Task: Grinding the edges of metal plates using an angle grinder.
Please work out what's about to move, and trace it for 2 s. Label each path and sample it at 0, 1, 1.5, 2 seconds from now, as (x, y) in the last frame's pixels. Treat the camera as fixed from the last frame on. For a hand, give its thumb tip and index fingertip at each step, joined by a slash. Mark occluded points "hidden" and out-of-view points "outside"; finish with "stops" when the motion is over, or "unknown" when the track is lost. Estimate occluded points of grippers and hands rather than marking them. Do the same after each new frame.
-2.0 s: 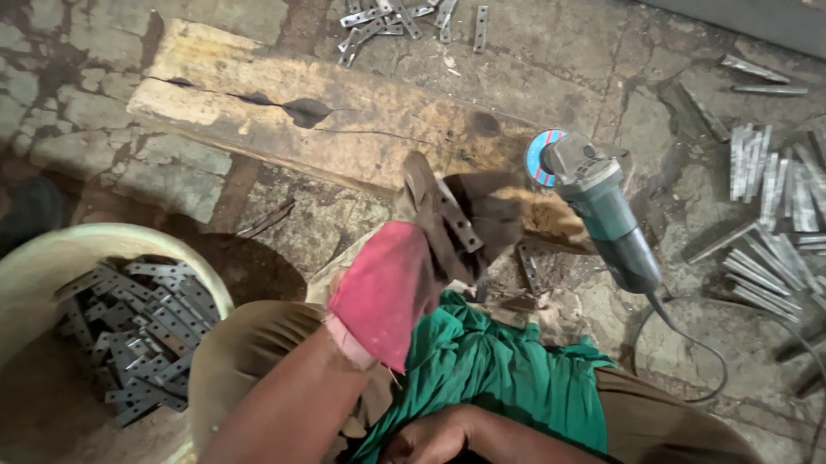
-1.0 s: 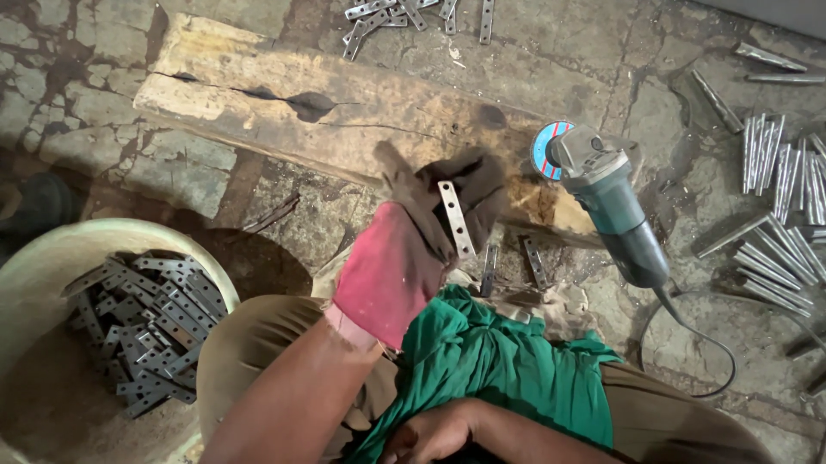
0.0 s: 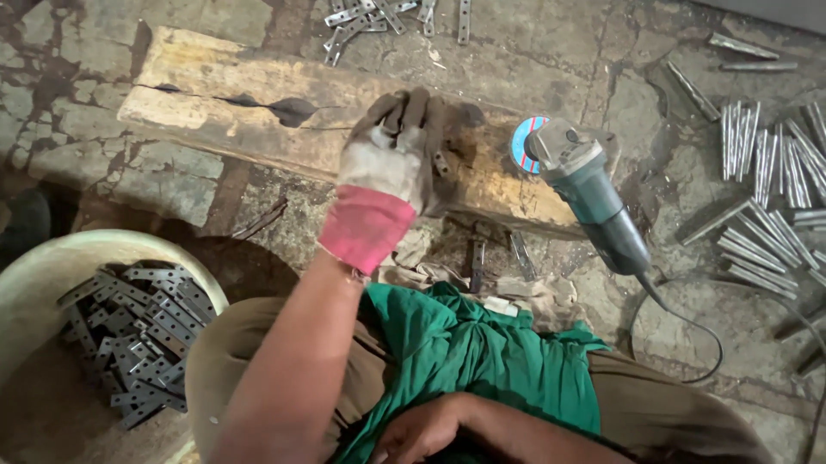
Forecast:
metal plate with holes: (436, 155) (483, 156) (542, 157) (520, 152)
left hand: (389, 109)/(408, 91) (477, 204)/(468, 210) (516, 198)/(507, 203) (553, 197)/(544, 204)
right hand: outside (394, 454)/(380, 449) unknown

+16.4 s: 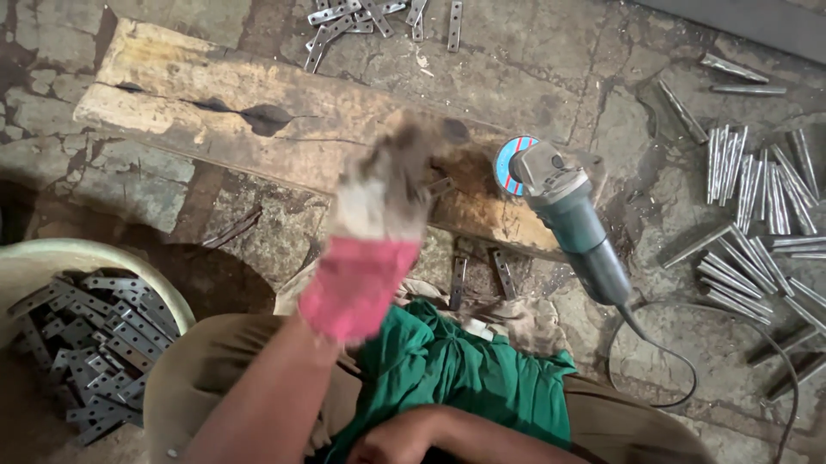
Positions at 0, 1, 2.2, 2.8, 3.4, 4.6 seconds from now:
metal plate with holes: (435, 191) hidden (452, 162) (448, 156) (443, 154) (438, 155)
left hand: (404, 177)/(409, 148) (480, 230)/(500, 189) (434, 178)/(436, 185) (425, 254)/(410, 265) (421, 190)/(412, 176) (419, 142)/(416, 135)
right hand: outside outside outside outside (343, 456)/outside outside

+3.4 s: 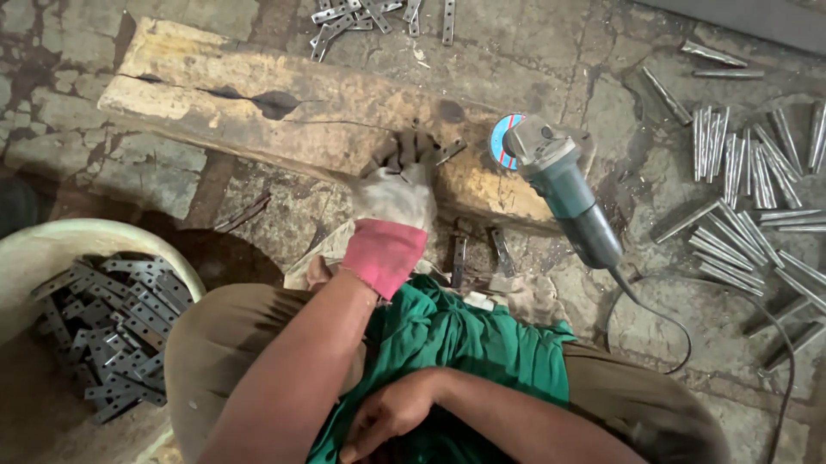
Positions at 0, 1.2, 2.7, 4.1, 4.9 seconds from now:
metal plate with holes: (443, 156) (437, 156) hidden hidden (472, 144)
left hand: (422, 190)/(414, 178) (420, 143)/(416, 138) (476, 173)/(433, 107) (424, 174)/(418, 145) (428, 226)/(427, 209)
right hand: (349, 451)/outside (349, 460)/outside (353, 462)/outside (355, 455)/outside (378, 420)/(372, 429)

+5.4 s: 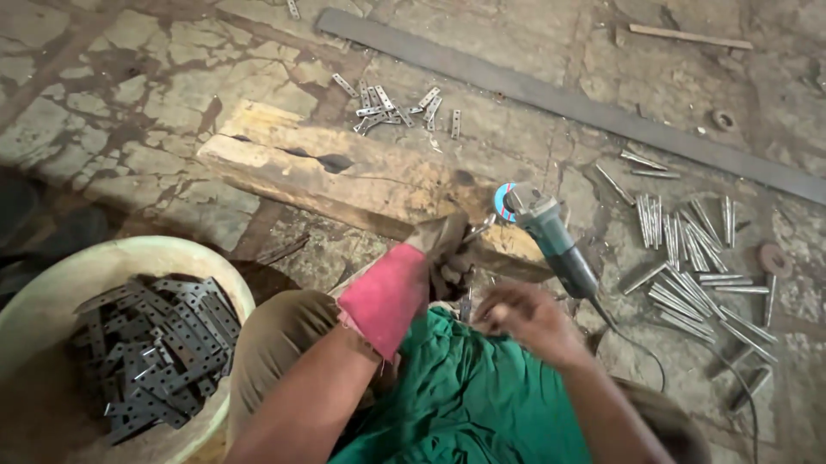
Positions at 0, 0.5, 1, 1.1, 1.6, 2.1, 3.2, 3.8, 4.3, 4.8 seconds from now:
metal plate with holes: (476, 232) (474, 230) (446, 217) (445, 219) (438, 221) (438, 221) (460, 230) (445, 258) stops
teal angle grinder with blue disc: (549, 236) (549, 236) (536, 239) (535, 241) (543, 226) (523, 236) (571, 238) (524, 267) (517, 275) (516, 278)
left hand: (469, 232)/(468, 247) (462, 228)/(464, 246) (445, 237)/(440, 242) (448, 241)/(444, 247) (458, 283)/(444, 287) (464, 336)/(462, 341) (423, 239)/(425, 233) (415, 305)/(426, 304) stops
right hand: (495, 315)/(489, 293) (477, 303)/(501, 241) (530, 271)/(562, 245) (524, 271)/(555, 243) (537, 253)/(538, 236) (554, 248)/(517, 247) (547, 251)/(570, 245) (515, 292)/(541, 270) (510, 301)/(533, 283) (508, 299)/(530, 281)

